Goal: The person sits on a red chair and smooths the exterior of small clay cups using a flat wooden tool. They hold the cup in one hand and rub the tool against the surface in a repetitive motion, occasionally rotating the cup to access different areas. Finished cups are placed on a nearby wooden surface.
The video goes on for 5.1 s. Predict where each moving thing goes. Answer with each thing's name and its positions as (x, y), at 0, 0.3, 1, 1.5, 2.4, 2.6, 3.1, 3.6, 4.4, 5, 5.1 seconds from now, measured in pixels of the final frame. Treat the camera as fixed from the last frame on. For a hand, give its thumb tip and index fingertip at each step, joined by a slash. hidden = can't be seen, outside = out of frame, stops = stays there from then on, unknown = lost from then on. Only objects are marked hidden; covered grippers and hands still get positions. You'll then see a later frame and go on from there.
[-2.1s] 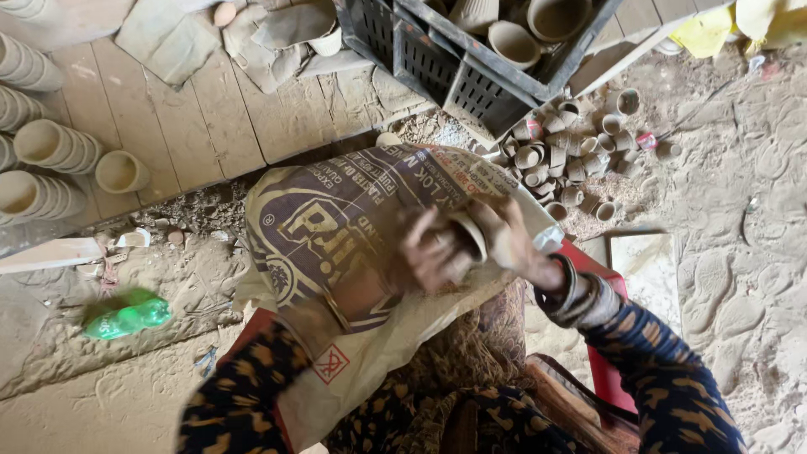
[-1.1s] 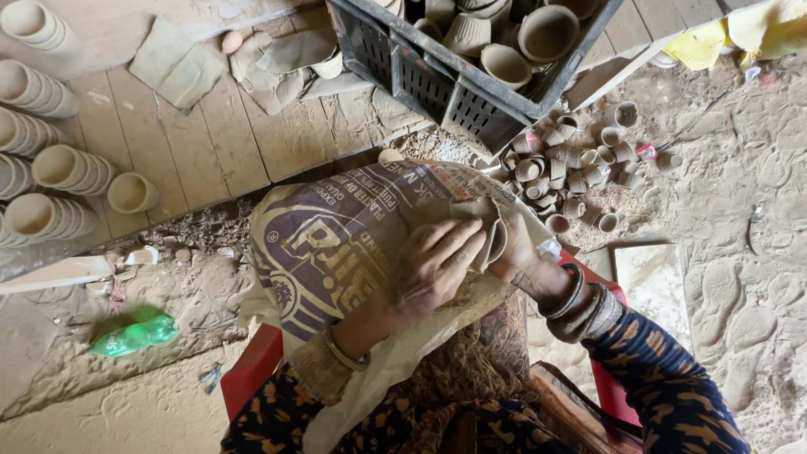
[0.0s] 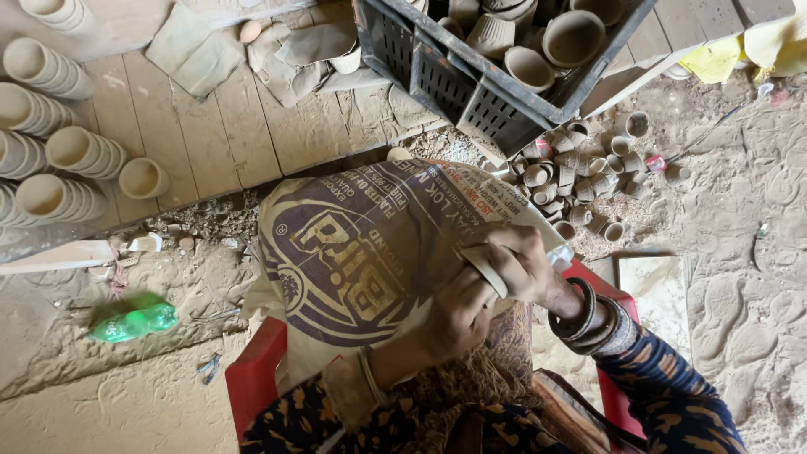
small ribbed clay cup: (494, 269) (492, 234) (490, 258) (488, 267) (502, 281) (475, 252) (476, 237) (494, 232) (493, 234) (500, 238) (501, 237)
flat beige smoothing tool: (469, 280) (461, 240) (465, 263) (463, 275) hidden hidden (455, 237) (460, 226) (413, 245) (469, 222) (468, 220)
left hand: (495, 269)/(498, 265) (489, 257)/(493, 246) (505, 260)/(495, 256) (495, 289)/(491, 290) (490, 287)/(499, 284) (475, 255)/(479, 256) (476, 241)/(482, 244) (464, 235)/(466, 230) (412, 244)/(414, 230) (484, 245)/(492, 217) (494, 244)/(496, 215)
right hand: (485, 246)/(470, 237) (496, 223)/(479, 216) (477, 245)/(470, 224) (471, 260)/(466, 240) (502, 270)/(477, 241) (478, 226)/(463, 237) (487, 211)/(468, 226) (508, 208)/(481, 212) (515, 193)/(477, 204) (515, 200)/(487, 212) (515, 199)/(490, 213)

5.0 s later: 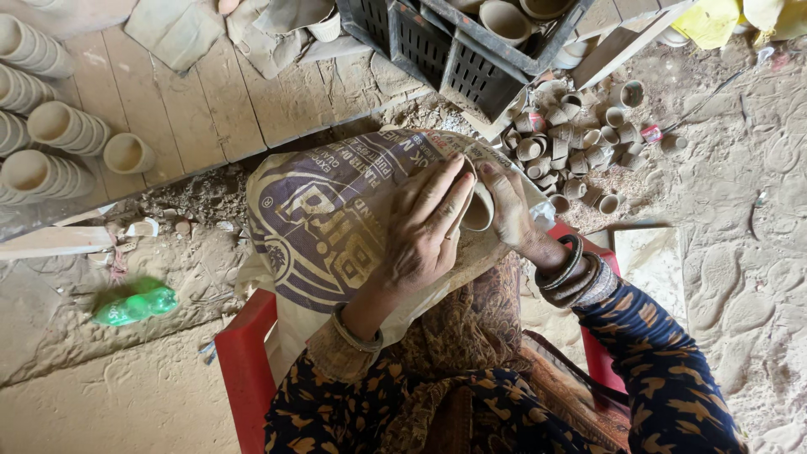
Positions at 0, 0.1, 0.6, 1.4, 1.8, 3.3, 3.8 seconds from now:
small ribbed clay cup: (480, 207) (480, 205) (492, 205) (488, 202) (462, 198) (482, 205) (492, 217)
flat beige smoothing tool: (444, 187) (443, 185) (453, 207) (452, 205) (408, 183) (437, 186) (406, 179)
left hand: (460, 210)/(465, 179) (470, 209)/(468, 177) (482, 222)/(472, 180) (479, 220)/(470, 187) (411, 203)/(405, 161) (479, 210)/(469, 167) (401, 189)/(409, 152)
right hand: (493, 168)/(467, 182) (492, 166)/(470, 183) (481, 178)/(472, 178) (469, 188)/(472, 168) (469, 173)/(452, 181) (470, 194)/(473, 180) (507, 229)/(478, 193)

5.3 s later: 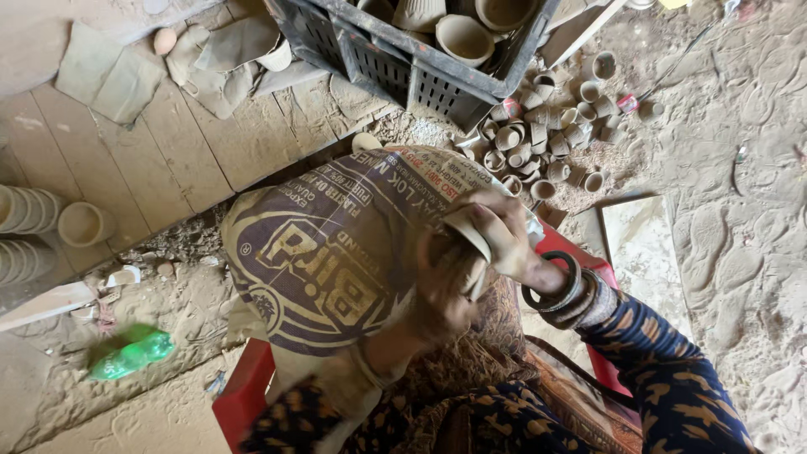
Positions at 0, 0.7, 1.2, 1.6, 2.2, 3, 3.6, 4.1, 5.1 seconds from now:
small ribbed clay cup: (474, 232) (469, 220) (461, 224) (480, 209) (425, 208) (395, 226) (449, 236) (461, 230) (458, 219)
flat beige smoothing tool: (464, 262) (449, 248) (407, 215) (457, 241) (406, 251) (389, 269) (429, 262) (435, 257) (424, 233)
left hand: (473, 243)/(468, 227) (481, 244)/(470, 220) (460, 240)/(466, 233) (477, 261)/(475, 245) (410, 239)/(406, 218) (379, 253)/(375, 239) (456, 271)/(459, 255) (460, 252)/(454, 246) (460, 240)/(454, 228)
right hand: (454, 223)/(452, 200) (483, 191)/(451, 198) (447, 215)/(447, 198) (484, 198)/(467, 194) (532, 186)/(492, 140) (490, 301)/(495, 230) (450, 234)/(438, 219) (456, 216)/(447, 204) (466, 191)/(446, 196)

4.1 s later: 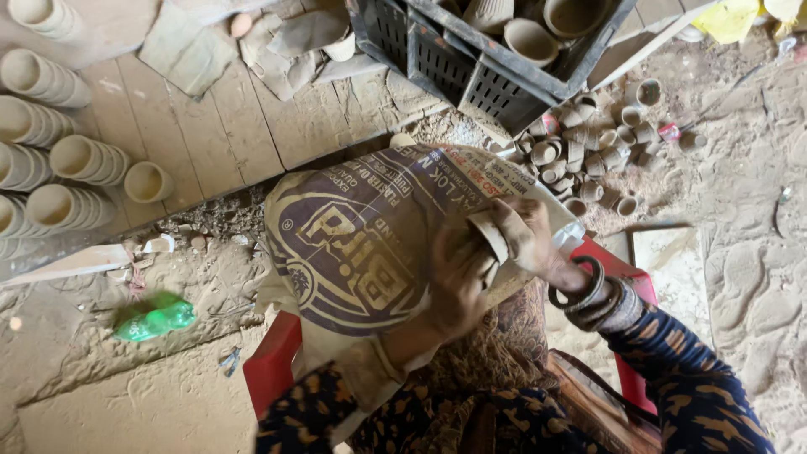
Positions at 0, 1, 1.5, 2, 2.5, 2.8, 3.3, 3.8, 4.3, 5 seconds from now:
small ribbed clay cup: (494, 233) (493, 222) (519, 212) (520, 231) (485, 262) (478, 268) (467, 277) (509, 172) (454, 233) (513, 240)
flat beige smoothing tool: (469, 255) (462, 230) (391, 230) (473, 229) (480, 232) (474, 226) (464, 217) (396, 220) (441, 220) (398, 258)
left hand: (494, 253)/(490, 246) (496, 240)/(492, 228) (384, 238)/(394, 223) (490, 264)/(503, 230) (468, 231)/(481, 203) (506, 270)/(513, 228) (460, 225)/(462, 186) (388, 212)/(407, 185) (403, 219)/(414, 177) (372, 261)/(381, 210)
right hand: (491, 219)/(483, 207) (504, 195)/(483, 199) (548, 179)/(497, 192) (527, 246)/(488, 224) (477, 256)/(475, 233) (486, 279)/(472, 254) (482, 259)/(476, 244) (484, 209)/(487, 186) (474, 244)/(478, 209) (532, 202)/(482, 223)

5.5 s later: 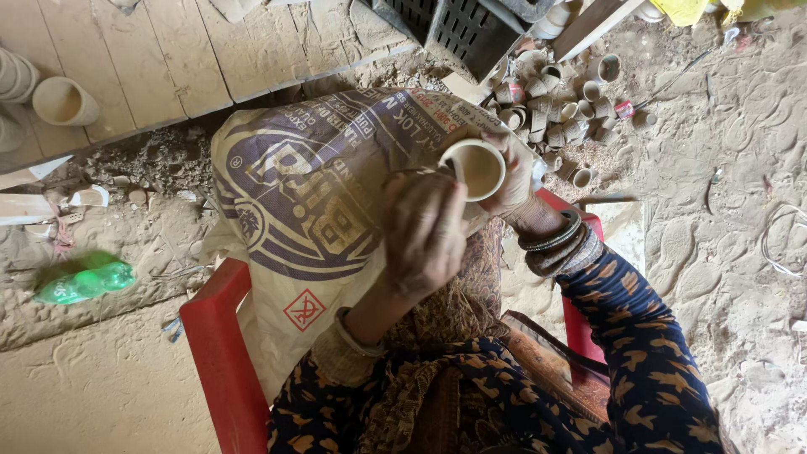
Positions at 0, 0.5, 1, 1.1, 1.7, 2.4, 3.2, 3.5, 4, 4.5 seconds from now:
small ribbed clay cup: (473, 172) (467, 178) (467, 177) (467, 179) (474, 184) (460, 202) (469, 191) (449, 206) (467, 206) (466, 202)
flat beige smoothing tool: (426, 192) (449, 195) (447, 193) (446, 194) (356, 197) (423, 191) (439, 194) (406, 183) (420, 205) (424, 194)
left hand: (459, 213)/(446, 180) (486, 218)/(482, 189) (482, 215)/(481, 187) (482, 216)/(480, 188) (342, 201)/(351, 177) (430, 224)/(418, 182) (451, 213)/(439, 171) (380, 182)/(393, 157) (449, 225)/(435, 185) (451, 211)/(438, 178)
right hand: (493, 135)/(448, 147) (458, 190)/(455, 158) (459, 198)/(461, 152) (459, 180)/(463, 144) (474, 218)/(457, 166) (460, 186)/(445, 172) (451, 175)/(448, 169) (460, 177)/(439, 178) (455, 186)/(454, 167) (457, 180)/(454, 166)

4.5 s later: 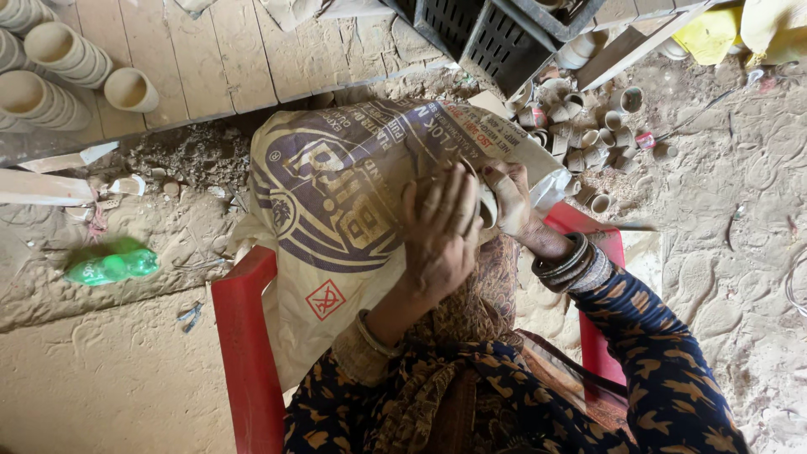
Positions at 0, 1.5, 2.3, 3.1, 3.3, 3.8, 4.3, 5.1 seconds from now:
small ribbed clay cup: (488, 204) (471, 209) (468, 200) (472, 206) (482, 200) (466, 209) (486, 198) (498, 196)
flat beige smoothing tool: (451, 189) (444, 189) (416, 189) (446, 185) (457, 189) (447, 181) (396, 183) (452, 200)
left hand: (476, 208)/(467, 174) (463, 206)/(458, 173) (396, 190)/(417, 197) (464, 207)/(451, 164) (473, 211)/(459, 170) (465, 205)/(458, 164) (382, 181)/(389, 160) (474, 220)/(468, 189)
right hand: (481, 183)/(478, 170) (474, 180)/(465, 171) (463, 189)/(463, 173) (470, 191)/(474, 168) (473, 187)/(478, 169) (477, 179)/(468, 171) (471, 221)/(474, 171) (486, 173)/(474, 172)

